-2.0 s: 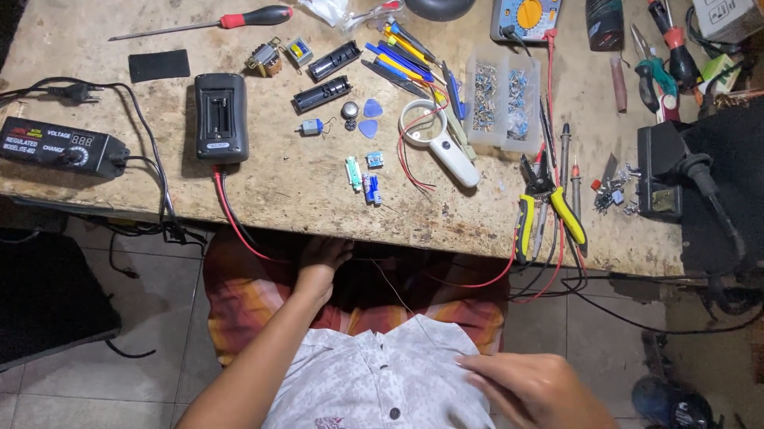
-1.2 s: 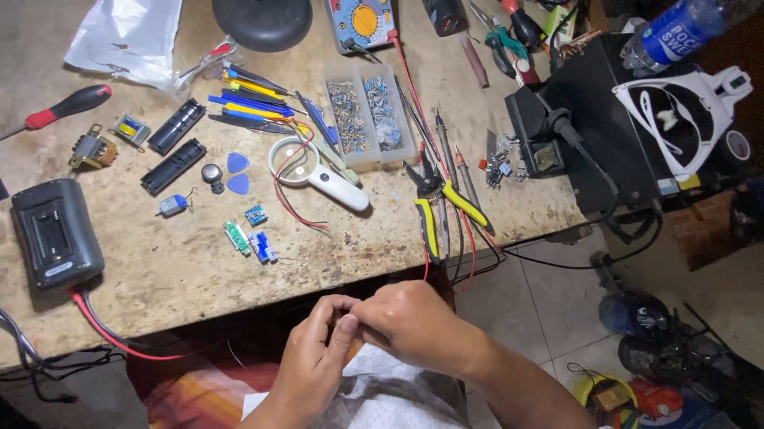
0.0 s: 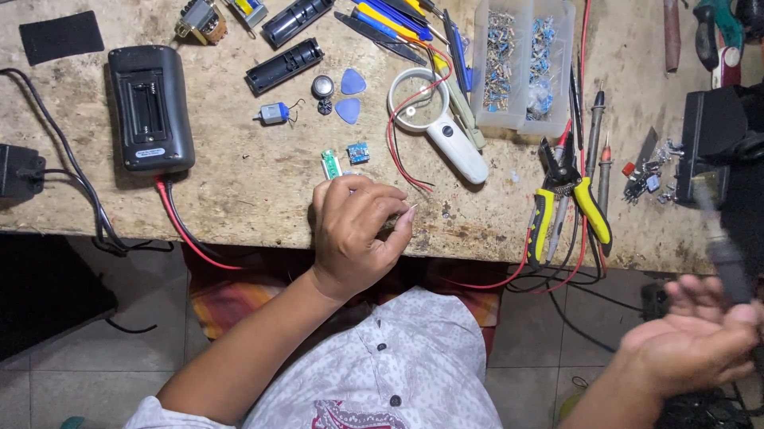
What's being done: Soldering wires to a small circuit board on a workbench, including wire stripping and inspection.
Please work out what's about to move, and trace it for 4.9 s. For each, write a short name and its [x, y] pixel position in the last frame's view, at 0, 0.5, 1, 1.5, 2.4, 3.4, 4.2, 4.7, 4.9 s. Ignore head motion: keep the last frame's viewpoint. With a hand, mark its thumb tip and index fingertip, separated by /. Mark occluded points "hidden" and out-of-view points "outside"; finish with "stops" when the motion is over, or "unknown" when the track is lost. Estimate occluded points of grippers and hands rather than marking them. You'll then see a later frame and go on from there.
thin solder wire: [406, 213] [383, 200] [390, 198] [391, 198] [391, 198] [392, 199] [413, 201] [417, 194] [417, 196]
soldering iron: [726, 256] [502, 243] stops
left hand: [410, 207]/[403, 212] [401, 206]/[396, 209] [403, 206]/[398, 211] [404, 204]/[402, 210] [406, 203]/[402, 209] [407, 204]/[403, 209] [407, 201]/[404, 203] [412, 195]/[411, 194] [412, 195]/[410, 193]
right hand: [732, 308]/[736, 301] [534, 267]/[520, 249] [532, 262]/[516, 246] stops

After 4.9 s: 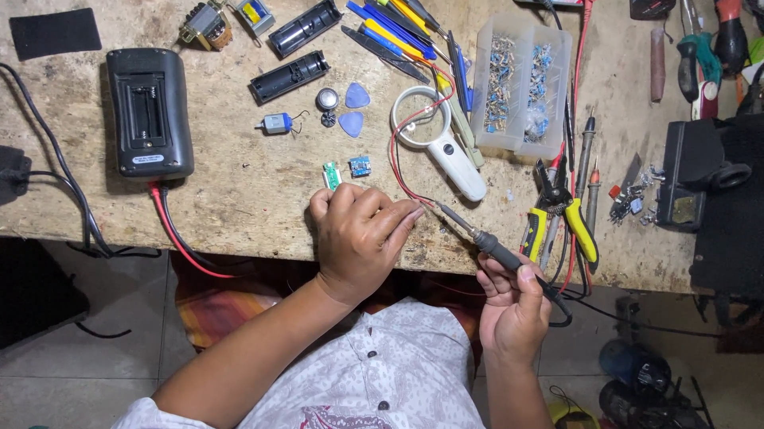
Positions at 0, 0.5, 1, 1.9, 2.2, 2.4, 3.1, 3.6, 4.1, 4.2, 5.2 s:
soldering iron: [498, 250] [498, 251] [498, 251] [497, 250] [497, 250] [498, 250] outside outside [746, 188] stops
left hand: [417, 208]/[415, 206] [419, 208]/[415, 206] [419, 208]/[417, 208] [418, 208]/[417, 207] [418, 208]/[416, 207] [419, 208]/[417, 207] [421, 209]/[415, 210] [420, 208]/[414, 206] [416, 213]/[409, 217] [412, 206]/[412, 212] [398, 170]/[365, 194]
right hand: [525, 272]/[512, 254] [525, 271]/[507, 256] [525, 272]/[510, 256] [524, 272]/[510, 255] [525, 272]/[510, 255] [525, 272]/[511, 255] [755, 295]/outside outside [756, 209]/[756, 194] [752, 209]/[751, 195] [440, 213]/[447, 199]

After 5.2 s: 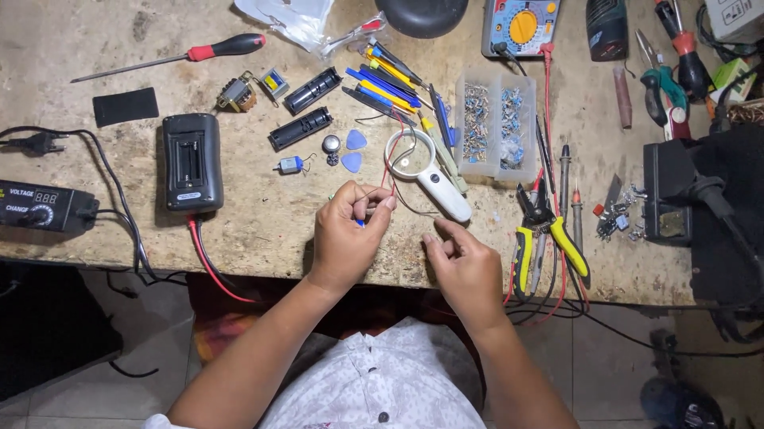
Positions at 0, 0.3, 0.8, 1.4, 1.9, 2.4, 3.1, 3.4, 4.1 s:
thin solder wire: hidden hidden hidden hidden hidden [281, 274] [271, 236] [271, 235] [277, 268]
red and black wire pair: [393, 161] [390, 163] [392, 169] [394, 171] [401, 166] [345, 163] [336, 159] [332, 168] [341, 114]
left hand: [387, 200]/[358, 221] [384, 203]/[356, 230] [408, 217]/[378, 242] [416, 220]/[385, 242] [396, 218]/[362, 245] [261, 185]/[235, 220] [238, 140]/[217, 176] [242, 138]/[220, 172] [299, 206]/[280, 228]
right hand: [430, 238]/[436, 226] [423, 229]/[430, 217] [419, 225]/[422, 220] [425, 219]/[428, 215] [395, 233]/[396, 196] [409, 142]/[400, 127] [405, 163]/[406, 158] [401, 174]/[405, 166] [379, 76]/[380, 67]

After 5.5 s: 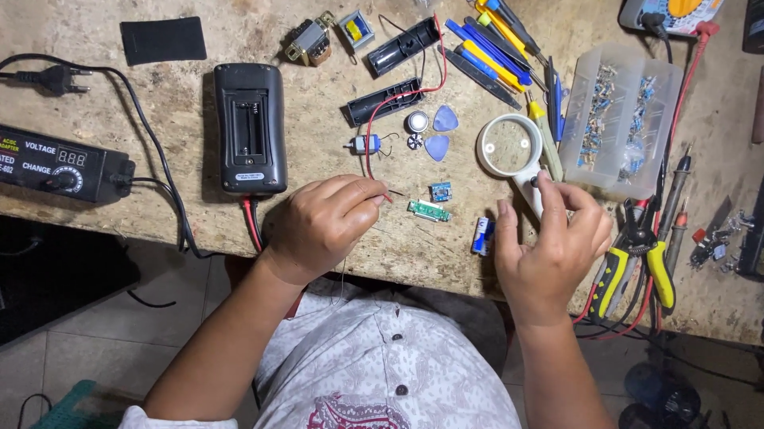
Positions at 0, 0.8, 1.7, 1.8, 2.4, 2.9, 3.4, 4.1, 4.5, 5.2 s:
thin solder wire: [344, 268] [350, 266] [369, 211] [374, 210] [401, 210] [402, 207] [393, 204] [394, 206] [393, 206] [394, 214]
red and black wire pair: [394, 98] [391, 100] [391, 111] [394, 111] [407, 107] stops
white magnifying glass: [524, 170] [456, 245] [465, 259] [465, 260] [462, 257] [458, 256] [460, 259] stops
left hand: [380, 195]/[377, 206] [388, 195]/[377, 210] [372, 199]/[359, 212] [380, 207]/[366, 213] [421, 214]/[402, 205] [426, 220]/[417, 198] [418, 219]/[417, 203] [417, 220]/[416, 207] [414, 220]/[415, 208] [416, 218]/[404, 216]
right hand: [499, 204]/[527, 177] [464, 257]/[483, 233] [469, 275]/[491, 253] [470, 277]/[492, 254] [468, 273]/[491, 251] [465, 272]/[488, 251] [466, 272]/[488, 253] stops

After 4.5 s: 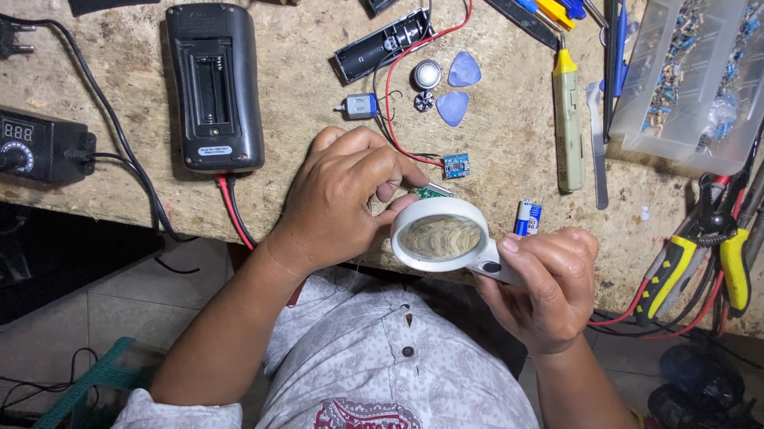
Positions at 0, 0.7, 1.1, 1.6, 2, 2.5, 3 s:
left hand: [418, 200]/[417, 186] [420, 198]/[403, 197] [421, 199]/[398, 199] [424, 198]/[402, 195] [424, 200]/[402, 187] stops

